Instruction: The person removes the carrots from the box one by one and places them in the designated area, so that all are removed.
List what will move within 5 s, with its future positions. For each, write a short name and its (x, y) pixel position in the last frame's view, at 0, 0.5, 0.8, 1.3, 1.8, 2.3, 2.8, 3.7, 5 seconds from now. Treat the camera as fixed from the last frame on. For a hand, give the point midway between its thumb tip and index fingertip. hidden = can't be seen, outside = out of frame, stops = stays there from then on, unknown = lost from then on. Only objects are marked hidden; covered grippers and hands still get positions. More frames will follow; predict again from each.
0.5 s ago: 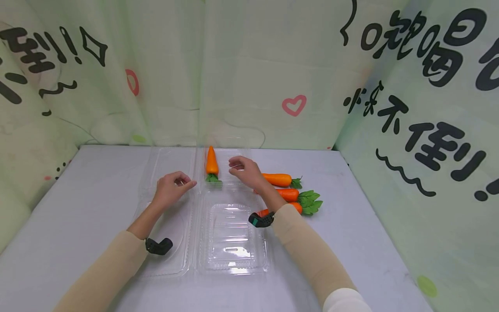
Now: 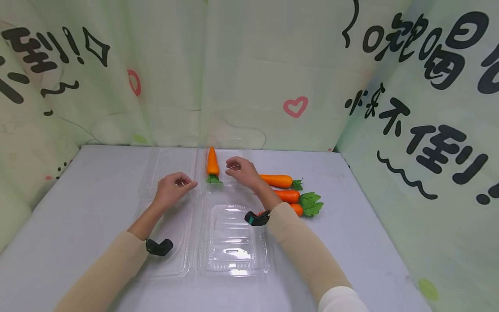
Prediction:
orange toy carrot with green leaves: (213, 165) (213, 165) (213, 165) (213, 165) (213, 165) (211, 165) (211, 163) (221, 154) (229, 151)
right hand: (233, 167) (229, 167) (227, 167) (223, 167) (221, 167) (221, 166) (219, 164) (230, 156) (238, 153)

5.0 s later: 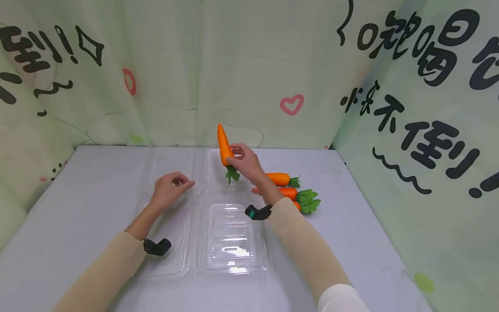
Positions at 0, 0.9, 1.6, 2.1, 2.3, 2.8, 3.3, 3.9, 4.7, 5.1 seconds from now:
orange toy carrot with green leaves: (226, 150) (233, 150) (240, 151) (246, 153) (248, 154) (254, 155) (258, 155) (265, 158) (270, 162) (272, 163)
right hand: (235, 152) (243, 152) (252, 153) (257, 155) (259, 155) (264, 157) (269, 157) (276, 159) (282, 163) (284, 164)

